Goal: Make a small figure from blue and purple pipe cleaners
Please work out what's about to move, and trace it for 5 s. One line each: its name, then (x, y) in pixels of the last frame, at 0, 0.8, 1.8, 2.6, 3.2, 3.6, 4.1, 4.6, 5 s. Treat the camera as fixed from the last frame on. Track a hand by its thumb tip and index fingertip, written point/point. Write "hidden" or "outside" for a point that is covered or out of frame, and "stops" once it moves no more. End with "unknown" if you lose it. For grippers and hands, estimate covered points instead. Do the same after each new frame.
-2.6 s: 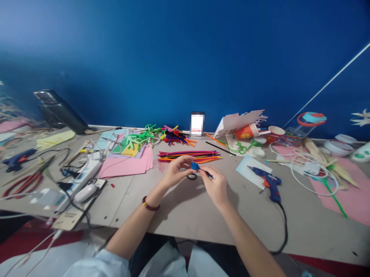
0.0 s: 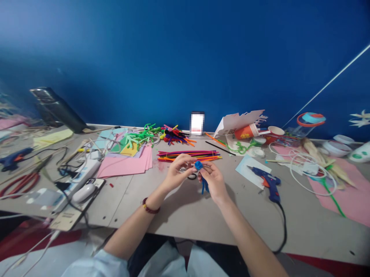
blue pipe cleaner figure: (200, 170) (199, 178) (192, 178) (197, 179) (197, 180) (195, 177) (194, 177) (196, 176) (199, 176)
left hand: (196, 170)/(197, 161) (196, 172)/(197, 166) (193, 168)/(192, 163) (198, 172)/(194, 164) (199, 172)/(194, 166) (199, 171)/(197, 164) (198, 172)/(196, 165) (194, 165)/(189, 162) (197, 168)/(198, 163)
right hand: (200, 169)/(201, 165) (199, 170)/(201, 167) (242, 173)/(243, 173) (203, 171)/(201, 167) (203, 172)/(202, 169) (204, 172)/(202, 168) (204, 172)/(203, 168) (200, 171)/(197, 174) (199, 172)/(196, 173)

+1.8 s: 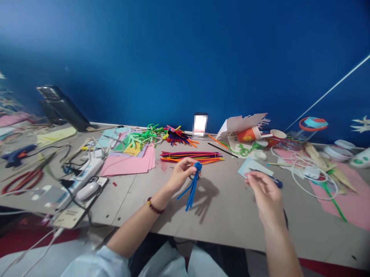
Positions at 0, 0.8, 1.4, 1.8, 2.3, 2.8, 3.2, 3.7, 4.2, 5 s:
blue pipe cleaner figure: (195, 178) (200, 180) (201, 181) (199, 178) (198, 178) (199, 177) (203, 176) (201, 178) stops
left hand: (197, 169)/(196, 164) (202, 172)/(198, 165) (203, 173)/(197, 167) (203, 172)/(200, 165) (202, 172)/(200, 165) (198, 166)/(193, 162) (200, 169)/(201, 164) (200, 171)/(203, 171) (196, 168)/(203, 163) (194, 170)/(202, 168)
right hand: (246, 175)/(246, 174) (207, 172)/(205, 168) (207, 173)/(205, 170) (208, 173)/(206, 169) (208, 173)/(207, 168) (203, 172)/(200, 175) (203, 173)/(199, 174) (201, 174)/(201, 179) (200, 175)/(201, 179) (199, 176)/(199, 180)

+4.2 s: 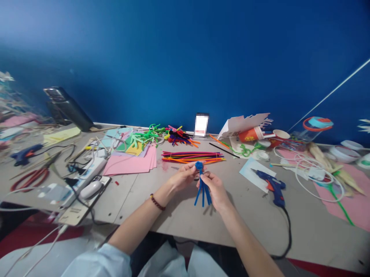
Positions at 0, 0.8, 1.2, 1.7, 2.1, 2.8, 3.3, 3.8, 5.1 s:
blue pipe cleaner figure: (201, 178) (200, 179) (199, 178) (200, 173) (205, 179) (207, 173) stops
right hand: (201, 175)/(202, 179) (200, 176)/(200, 180) (200, 175)/(197, 178) (201, 175)/(201, 174) (205, 173)/(203, 169) stops

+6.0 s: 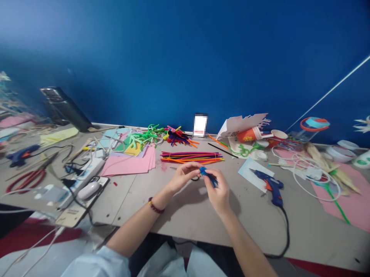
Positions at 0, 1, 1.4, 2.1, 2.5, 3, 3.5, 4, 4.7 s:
right hand: (207, 177)/(205, 172) (205, 176)/(205, 170) (206, 172)/(207, 171) (201, 174)/(198, 174) (203, 175)/(201, 175) (200, 175)/(199, 175) (203, 173)/(205, 170) stops

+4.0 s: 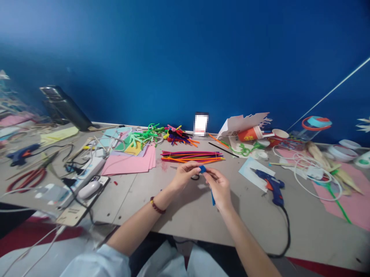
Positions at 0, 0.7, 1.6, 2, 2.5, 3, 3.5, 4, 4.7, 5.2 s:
blue pipe cleaner figure: (205, 173) (207, 174) (208, 182) (208, 181) (207, 181) (208, 181) (206, 181) (206, 181) (205, 174) (208, 182)

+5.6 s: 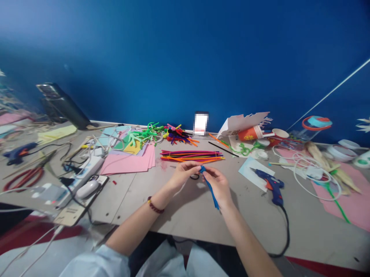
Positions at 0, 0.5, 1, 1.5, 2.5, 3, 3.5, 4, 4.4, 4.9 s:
blue pipe cleaner figure: (207, 180) (207, 174) (207, 173) (204, 172) stops

